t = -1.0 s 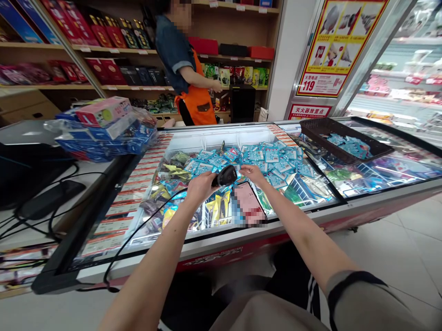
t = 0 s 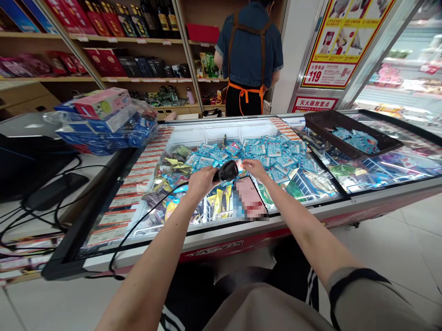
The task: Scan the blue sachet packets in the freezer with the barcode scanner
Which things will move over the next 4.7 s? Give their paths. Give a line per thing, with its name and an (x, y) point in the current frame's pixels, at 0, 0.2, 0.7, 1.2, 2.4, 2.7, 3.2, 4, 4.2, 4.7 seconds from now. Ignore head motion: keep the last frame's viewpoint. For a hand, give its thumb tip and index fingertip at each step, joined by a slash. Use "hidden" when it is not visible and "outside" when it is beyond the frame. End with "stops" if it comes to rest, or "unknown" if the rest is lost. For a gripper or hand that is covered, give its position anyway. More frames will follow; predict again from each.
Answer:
black corded barcode scanner: (227, 171) (227, 171) (227, 170) (227, 168) (224, 176) (219, 178) (218, 178) (226, 165) stops
blue sachet packet: hidden hidden hidden hidden hidden (224, 155) (224, 155) (238, 158) stops
left hand: (220, 180)/(218, 175) (220, 181)/(218, 175) (221, 179)/(219, 172) (220, 178)/(218, 171) (217, 184)/(218, 176) (211, 187)/(213, 173) (209, 186)/(211, 177) (222, 174)/(219, 168) stops
right hand: (242, 166)/(241, 163) (241, 166)/(241, 162) (243, 163)/(242, 160) (245, 159)/(244, 158) (258, 147)/(261, 142) (227, 156)/(230, 154) (229, 157)/(229, 149) (243, 158)/(242, 154) (243, 158)/(241, 154) (240, 160)/(239, 156)

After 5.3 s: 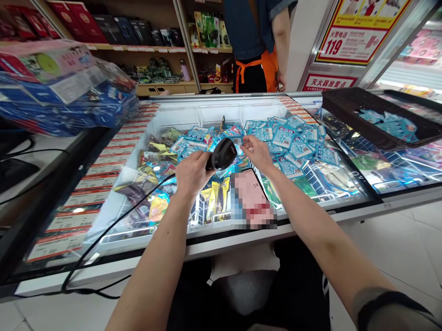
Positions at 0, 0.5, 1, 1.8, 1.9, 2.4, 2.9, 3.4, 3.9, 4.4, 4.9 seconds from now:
black corded barcode scanner: (222, 154) (223, 155) (224, 155) (227, 148) (229, 146) (232, 144) (233, 145) (233, 145) (234, 147) (220, 148) (182, 143)
blue sachet packet: (237, 146) (237, 146) (238, 145) (243, 138) (245, 137) (246, 138) (246, 138) (249, 135) (250, 136) (254, 134) hidden
left hand: (215, 167)/(211, 158) (215, 168)/(212, 159) (216, 168)/(213, 158) (219, 160)/(217, 150) (221, 159)/(218, 149) (222, 156)/(222, 144) (222, 156)/(223, 145) (222, 158)/(223, 146) (224, 158)/(225, 146) (210, 160)/(211, 148) (175, 158)/(172, 146)
right hand: (242, 146)/(241, 140) (242, 146)/(241, 140) (243, 145)/(243, 139) (250, 140)/(250, 137) (250, 140)/(250, 136) (249, 139)/(248, 137) (248, 139)/(249, 135) (255, 135)/(255, 134) (255, 135)/(255, 134) (261, 133)/(262, 127) (234, 142)/(233, 140)

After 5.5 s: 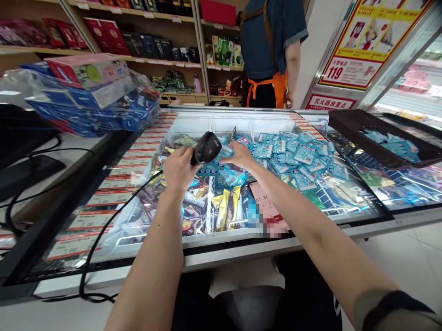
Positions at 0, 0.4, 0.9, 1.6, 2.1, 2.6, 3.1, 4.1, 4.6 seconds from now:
black corded barcode scanner: (207, 149) (228, 154) (235, 154) (220, 151) (210, 148) (211, 149) (204, 148) (207, 145) (228, 152)
blue sachet packet: (225, 152) (261, 142) (259, 144) (271, 143) (265, 149) hidden hidden hidden hidden
blue sachet packet: hidden hidden hidden hidden hidden hidden hidden (235, 152) (254, 148)
left hand: (200, 161)/(197, 151) (220, 166)/(219, 157) (229, 166)/(225, 159) (215, 164)/(211, 154) (207, 161)/(201, 154) (207, 162)/(201, 155) (202, 161)/(196, 153) (203, 160)/(197, 152) (224, 164)/(218, 155)
right hand: (221, 161)/(229, 147) (268, 146)/(270, 141) (267, 148)/(270, 145) (279, 146)/(283, 139) (261, 155)/(265, 146) (259, 158)/(261, 148) (267, 151)/(268, 143) (239, 155)/(244, 158) (259, 155)/(263, 158)

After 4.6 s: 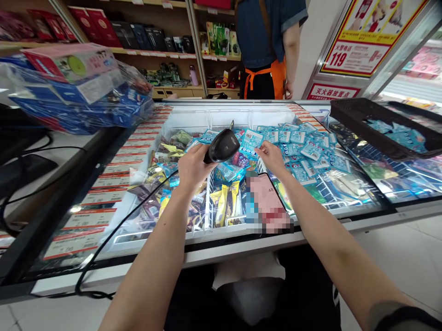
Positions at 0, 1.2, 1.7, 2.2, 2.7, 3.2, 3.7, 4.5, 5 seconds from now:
black corded barcode scanner: (223, 146) (227, 149) (227, 149) (209, 143) (193, 139) (183, 137) (178, 136) (213, 138) (227, 146)
blue sachet packet: (251, 142) (252, 141) (252, 141) (265, 141) hidden hidden hidden hidden hidden
blue sachet packet: hidden hidden hidden hidden hidden hidden (213, 138) (261, 137) (257, 138)
left hand: (219, 159)/(213, 150) (220, 163)/(217, 155) (220, 163)/(216, 154) (206, 156)/(199, 151) (192, 153)/(184, 149) (183, 152)/(174, 146) (178, 150)/(170, 146) (209, 152)/(203, 146) (221, 159)/(215, 152)
right hand: (256, 149)/(260, 152) (258, 148)/(261, 151) (258, 148)/(261, 151) (273, 142)/(274, 145) (261, 147)/(259, 145) (226, 140)/(227, 138) (211, 143)/(224, 134) (266, 140)/(268, 137) (264, 142)/(264, 139)

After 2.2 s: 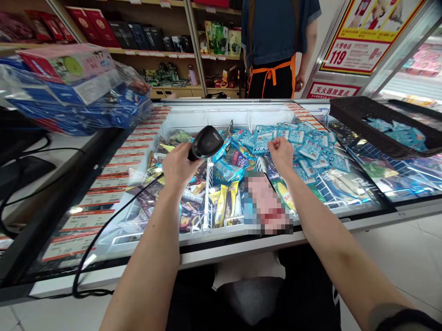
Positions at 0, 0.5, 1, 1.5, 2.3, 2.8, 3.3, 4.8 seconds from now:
black corded barcode scanner: (207, 143) (190, 140) (180, 138) (175, 137) (210, 138) (225, 146) stops
blue sachet packet: hidden hidden hidden (211, 138) (259, 137) (255, 138) (257, 137) (260, 136)
left hand: (204, 157)/(197, 151) (190, 154)/(182, 150) (180, 153)/(172, 147) (175, 151)/(167, 147) (207, 153)/(201, 147) (219, 159)/(213, 153) stops
right hand: (271, 142)/(272, 145) (259, 147)/(257, 145) (224, 140)/(225, 138) (209, 144)/(222, 134) (264, 140)/(266, 137) (262, 142)/(262, 140) (263, 141)/(264, 139) (265, 139)/(270, 135)

